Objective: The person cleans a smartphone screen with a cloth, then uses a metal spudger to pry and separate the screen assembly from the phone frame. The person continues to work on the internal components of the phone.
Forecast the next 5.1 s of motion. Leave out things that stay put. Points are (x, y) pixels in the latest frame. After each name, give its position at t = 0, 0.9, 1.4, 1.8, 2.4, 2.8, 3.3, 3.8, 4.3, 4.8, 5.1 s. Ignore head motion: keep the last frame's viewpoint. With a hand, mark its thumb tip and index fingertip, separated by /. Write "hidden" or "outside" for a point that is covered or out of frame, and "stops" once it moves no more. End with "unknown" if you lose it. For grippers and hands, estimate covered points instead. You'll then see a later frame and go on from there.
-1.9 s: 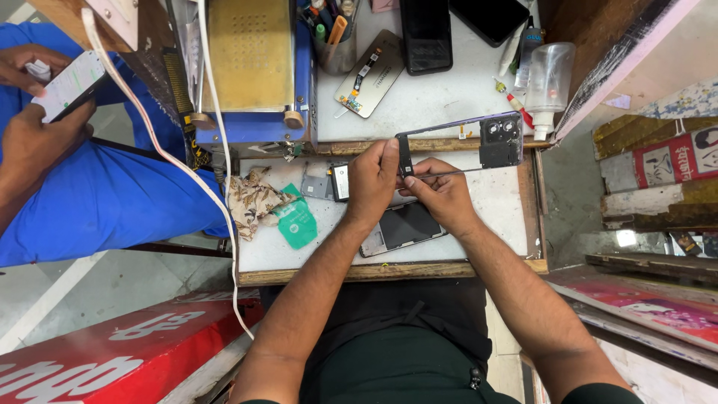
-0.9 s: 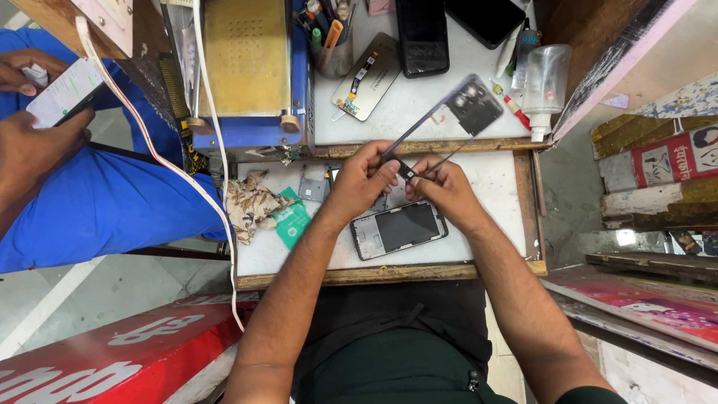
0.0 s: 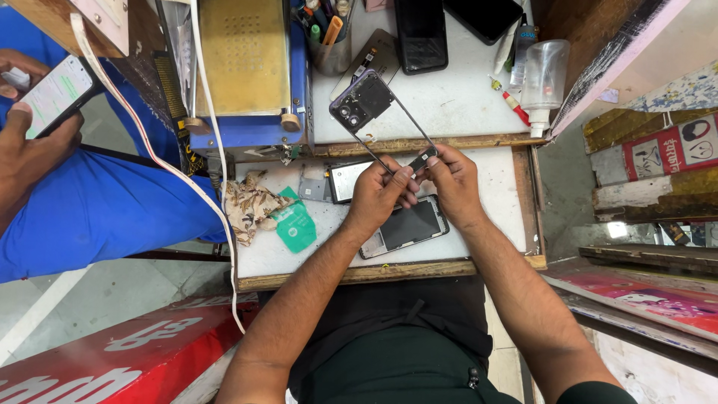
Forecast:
purple phone frame with black camera cover: (384, 126) (380, 122) (370, 113) (384, 116) (407, 122) (409, 124) stops
left hand: (410, 167)/(411, 176) (403, 172)/(401, 181) (393, 168)/(391, 177) (402, 171)/(401, 174) (395, 166)/(394, 149) (396, 169)/(395, 152) stops
right hand: (429, 156)/(419, 153) (430, 154)/(426, 147) (476, 133)/(465, 147) (424, 164)/(417, 149) (419, 166)/(410, 164) (419, 164)/(411, 164) (424, 161)/(415, 166) (421, 172)/(413, 165) (418, 173)/(415, 168) (420, 171)/(415, 163) (423, 164)/(416, 166)

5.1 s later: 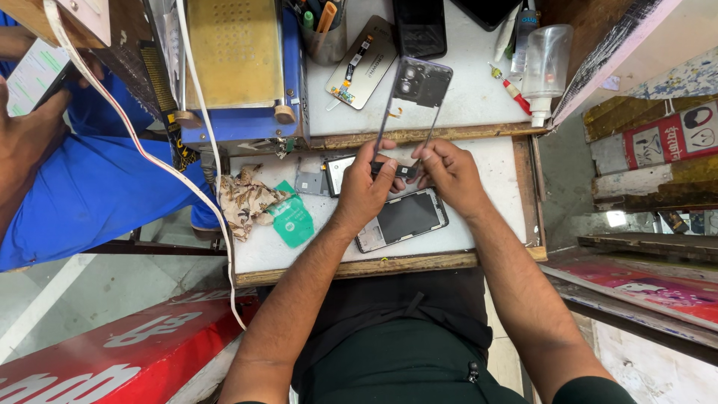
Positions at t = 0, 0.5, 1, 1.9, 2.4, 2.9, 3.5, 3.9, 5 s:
right hand: (422, 155)/(415, 157) (419, 160)/(414, 154) (418, 164)/(417, 153) (420, 162)/(417, 153) (419, 164)/(417, 155) (422, 159)/(417, 155) (423, 158)/(420, 153) (429, 147)/(419, 144) (520, 160)/(525, 126)

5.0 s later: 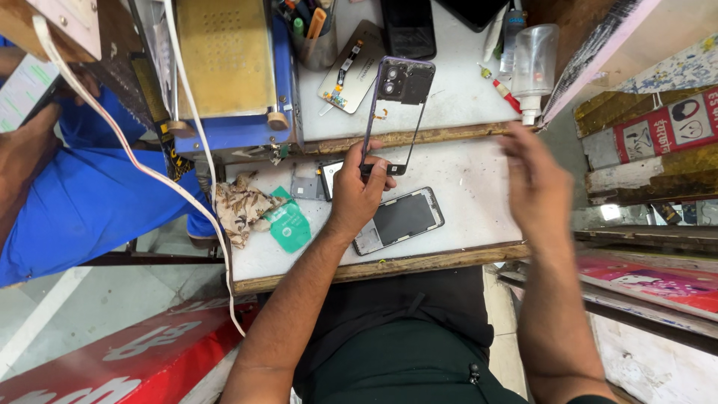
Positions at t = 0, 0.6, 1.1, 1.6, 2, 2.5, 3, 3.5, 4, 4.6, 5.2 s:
right hand: (511, 158)/(515, 124) (408, 148)/(407, 123) (409, 145)/(408, 131) (412, 139)/(410, 130) (412, 141)/(410, 131) (418, 133)/(412, 132) (419, 132)/(414, 131) (423, 130)/(414, 132) (424, 132)/(413, 131) (419, 138)/(414, 134) (420, 144)/(425, 121)

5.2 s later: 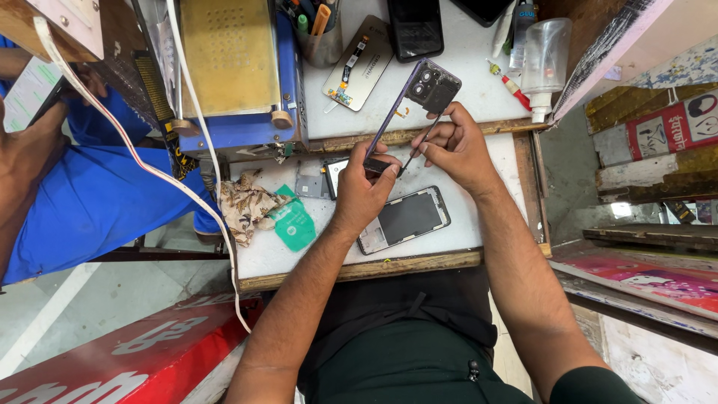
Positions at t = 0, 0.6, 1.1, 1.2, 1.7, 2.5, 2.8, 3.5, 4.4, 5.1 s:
right hand: (427, 142)/(431, 119) (433, 128)/(431, 119) (437, 124)/(431, 120) (436, 125)/(430, 120) (436, 128)/(430, 122) (443, 118)/(433, 120) (446, 115)/(435, 119) (439, 129)/(436, 113) (467, 111)/(444, 124) (445, 121)/(440, 117)

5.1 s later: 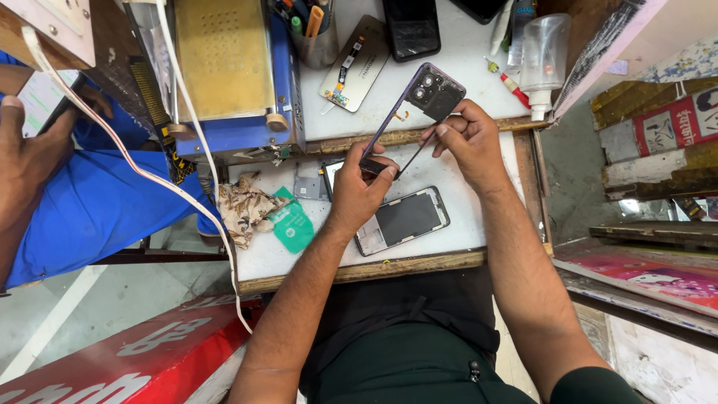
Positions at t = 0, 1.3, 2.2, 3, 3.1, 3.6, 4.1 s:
purple phone frame with black camera cover: (411, 121) (417, 125) (417, 128) (415, 128) (408, 122) (352, 138) (343, 134)
left hand: (392, 169)/(381, 150) (389, 166)/(381, 149) (389, 168)/(381, 150) (393, 172)/(385, 146) (383, 166)/(369, 134) (384, 155)/(387, 146) (379, 155)/(383, 152)
right hand: (444, 120)/(438, 116) (445, 123)/(434, 120) (448, 126)/(437, 120) (466, 107)/(461, 87) (458, 108)/(451, 89) (404, 149)/(392, 135) (398, 162)/(389, 145)

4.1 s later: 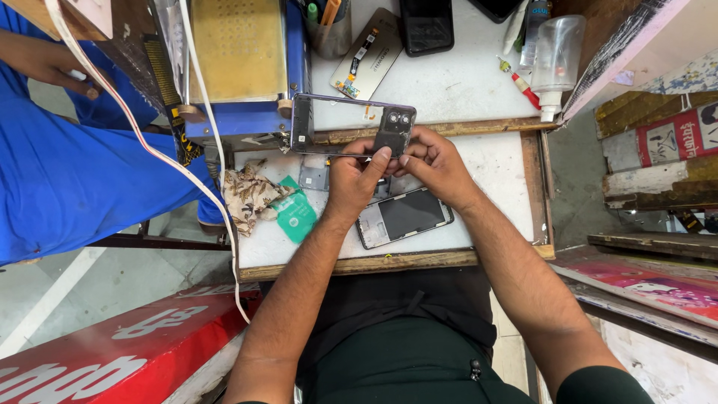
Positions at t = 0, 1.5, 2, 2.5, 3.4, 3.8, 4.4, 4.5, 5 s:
purple phone frame with black camera cover: (351, 127) (364, 131) (369, 137) (362, 130) (360, 128) (361, 127) (359, 129) (362, 132) (358, 127)
left hand: (387, 149)/(390, 147) (396, 157)/(397, 160) (400, 160)/(398, 164) (392, 158)/(393, 162) (392, 155)/(395, 160) stops
right hand: (405, 157)/(396, 140) (416, 142)/(405, 143) (418, 139)/(409, 146) (414, 144)/(403, 147) (414, 141)/(402, 147) (414, 142)/(403, 147) (416, 143)/(403, 147) (419, 134)/(403, 147) (411, 143)/(400, 143)

